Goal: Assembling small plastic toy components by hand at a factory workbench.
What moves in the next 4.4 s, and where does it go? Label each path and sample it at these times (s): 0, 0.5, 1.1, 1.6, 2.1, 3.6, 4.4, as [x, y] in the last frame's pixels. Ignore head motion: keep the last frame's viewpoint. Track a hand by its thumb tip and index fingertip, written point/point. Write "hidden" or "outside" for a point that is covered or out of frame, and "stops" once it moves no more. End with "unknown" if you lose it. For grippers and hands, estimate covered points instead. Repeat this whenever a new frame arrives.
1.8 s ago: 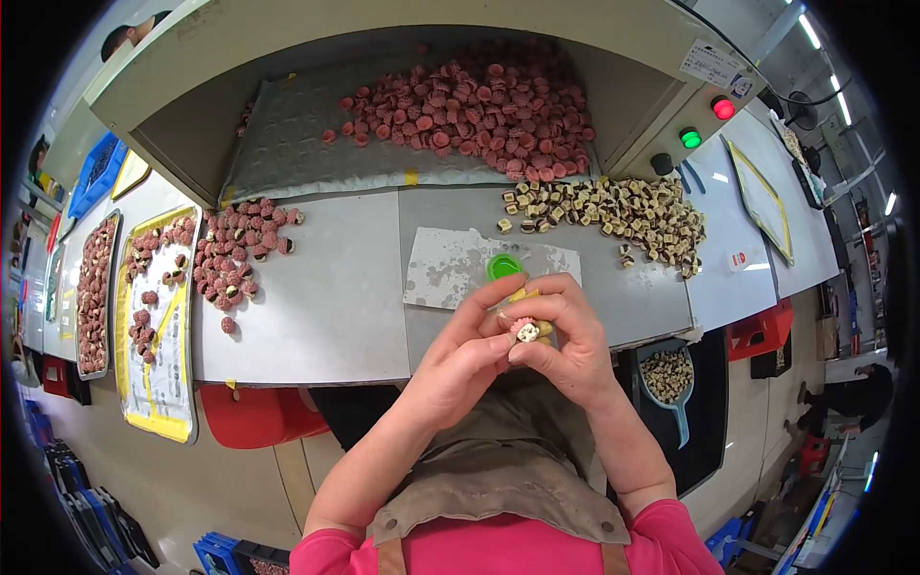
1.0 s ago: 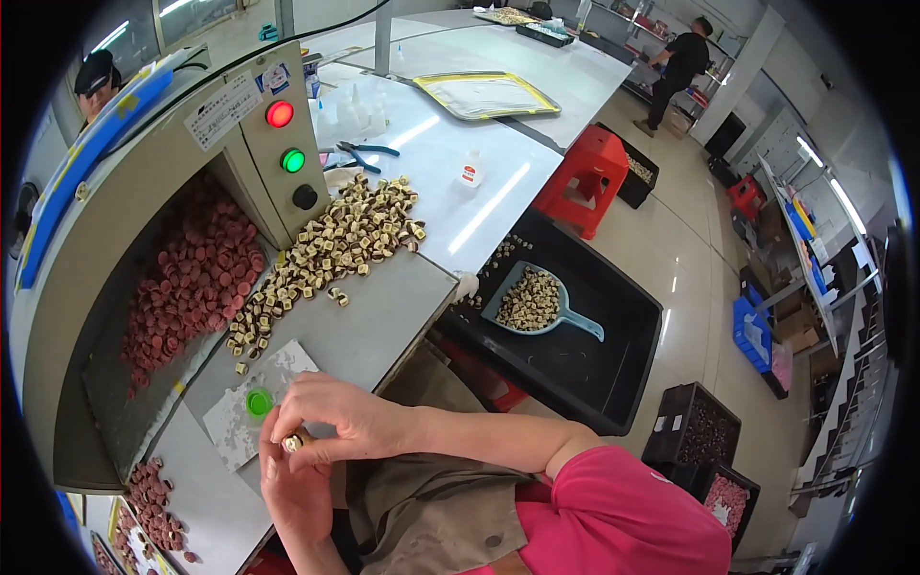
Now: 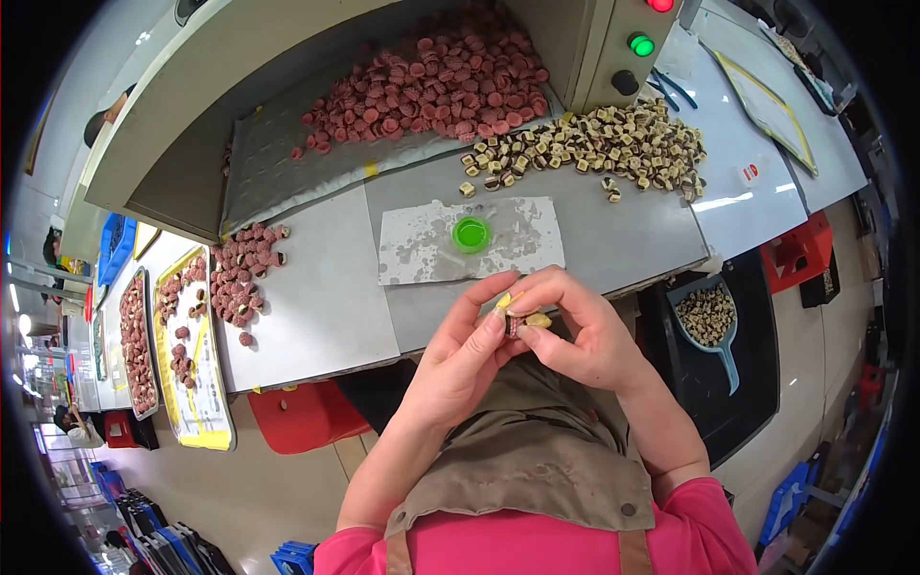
pink plastic toy cap: hidden hidden hidden hidden hidden [437, 289] [418, 280]
cream and brown toy body: [612, 196] [612, 196] hidden hidden hidden [592, 224] [469, 236]
left hand: [493, 312]/[504, 274] [285, 306]/[275, 285] [336, 178]/[327, 159] [364, 151]/[357, 139] [313, 203]/[305, 192] [422, 296]/[433, 271] [395, 279]/[413, 256]
right hand: [527, 330]/[518, 310] [565, 251]/[558, 234] [560, 173]/[558, 156] [573, 186]/[567, 168] [570, 172]/[573, 157] [601, 233]/[599, 207] [472, 235]/[458, 219]

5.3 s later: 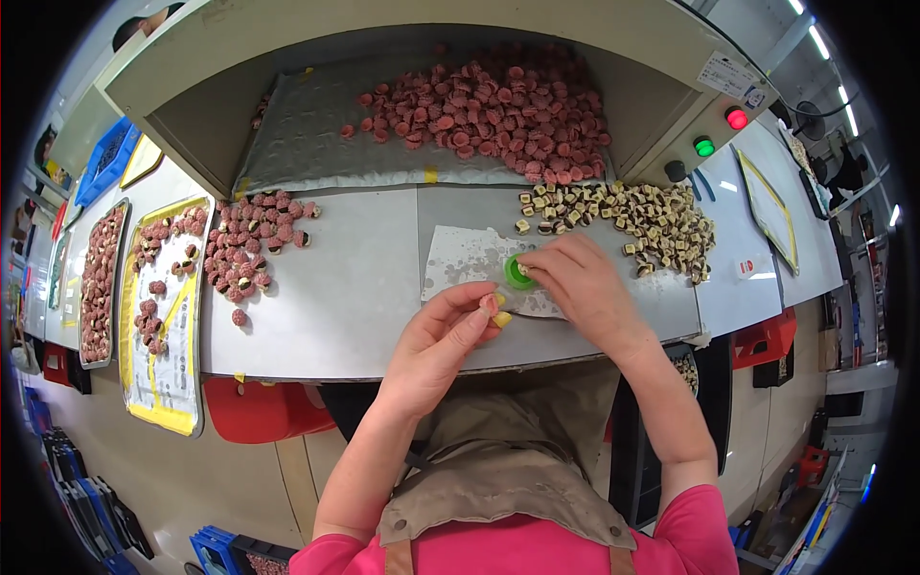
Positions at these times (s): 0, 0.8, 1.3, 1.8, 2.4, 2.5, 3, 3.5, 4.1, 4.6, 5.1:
pink plastic toy cap: [489, 305] [495, 312] [490, 308] [510, 335] [536, 333] [535, 336] [526, 336] [526, 334] hidden hidden hidden
cream and brown toy body: [522, 267] [504, 310] [499, 308] [517, 335] [543, 335] [542, 339] [521, 341] [518, 334] hidden hidden hidden
left hand: [481, 311]/[490, 286] [477, 308]/[495, 296] [480, 321]/[486, 298] [495, 334]/[499, 294] [499, 330]/[497, 278] [503, 323]/[505, 279] [509, 321]/[521, 292] [503, 318]/[517, 289] [218, 318]/[216, 301] [384, 278]/[384, 237] [519, 322]/[517, 231]
right hand: [544, 274]/[532, 264] [515, 319]/[511, 298] [507, 319]/[511, 301] [508, 343]/[518, 318] [523, 357]/[536, 321] [520, 360]/[534, 320] [506, 366]/[519, 321] [534, 350]/[520, 322] [618, 302]/[613, 280] [623, 289]/[618, 276] [581, 276]/[585, 247]

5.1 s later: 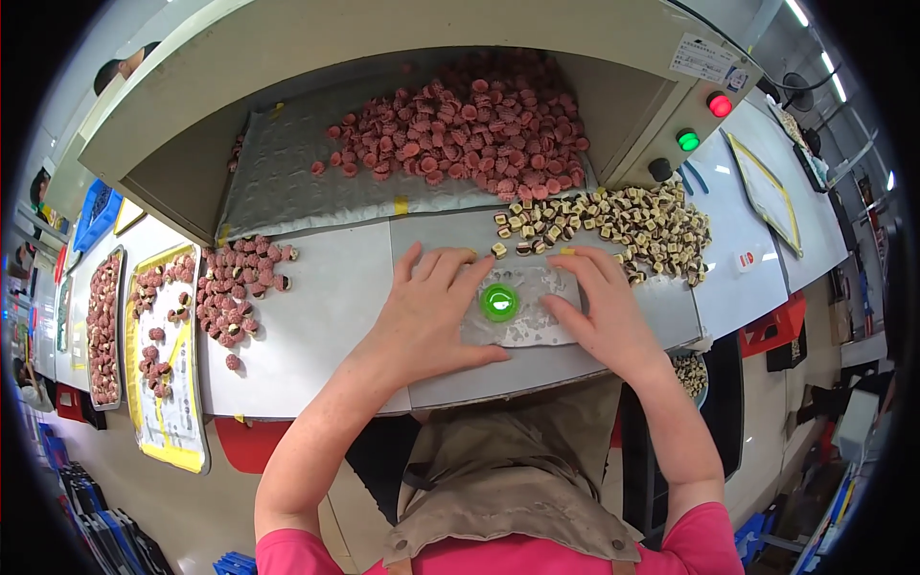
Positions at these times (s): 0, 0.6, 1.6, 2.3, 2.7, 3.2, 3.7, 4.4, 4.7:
stained white paper sheet: [493, 306] [500, 326] [495, 326] [498, 329] stops
green bottle cap glue dish: [499, 302] [503, 319] [500, 319] [502, 320] [501, 320] [500, 320] [505, 325] stops
left hand: [497, 354]/[488, 261] [495, 363]/[484, 282] [498, 362]/[485, 280] [501, 360]/[488, 278] [499, 358]/[487, 276] [498, 360]/[488, 279] [454, 360]/[425, 278] [471, 371]/[473, 272] [483, 380]/[479, 284]
right hand: [560, 300]/[562, 268] [529, 310]/[543, 287] [524, 311]/[534, 286] [521, 313]/[531, 286] [525, 310]/[534, 284] [523, 310]/[533, 283] [522, 318]/[534, 296] [508, 308]/[499, 290] [511, 311]/[498, 289]

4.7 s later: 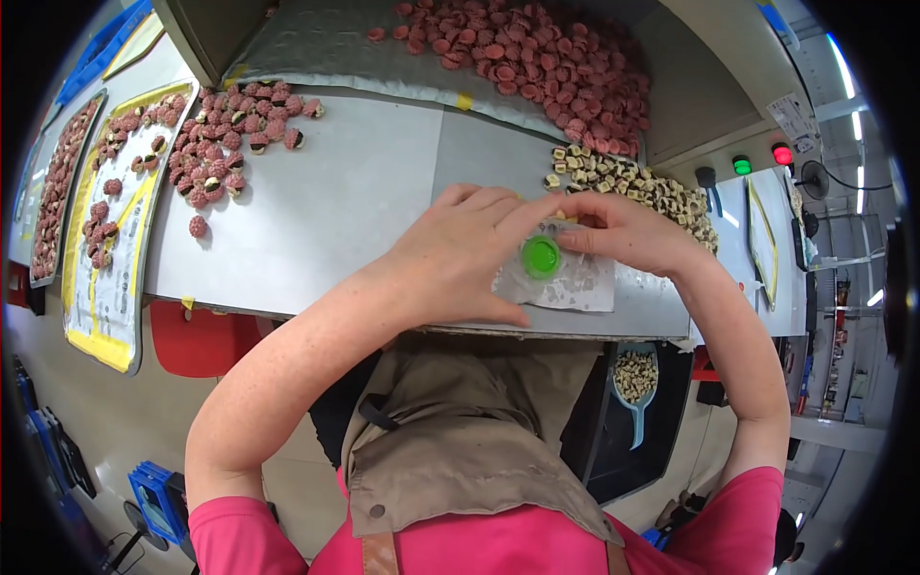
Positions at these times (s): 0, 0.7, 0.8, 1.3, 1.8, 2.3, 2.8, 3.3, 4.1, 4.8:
left hand: [519, 306]/[560, 199] [534, 302]/[570, 196] [537, 299]/[569, 192] [534, 291]/[557, 198] [535, 292]/[558, 198] [538, 297]/[557, 204] [536, 295]/[553, 215] [537, 290]/[551, 217] [541, 306]/[560, 226] [539, 306]/[573, 227]
right hand: [562, 242]/[544, 217] [571, 250]/[550, 214] [571, 246]/[554, 208] [571, 248]/[561, 210] [573, 245]/[565, 223] [582, 248]/[561, 237] [596, 235]/[565, 228] [621, 255]/[582, 239] [610, 278]/[596, 249] [614, 274]/[598, 244]

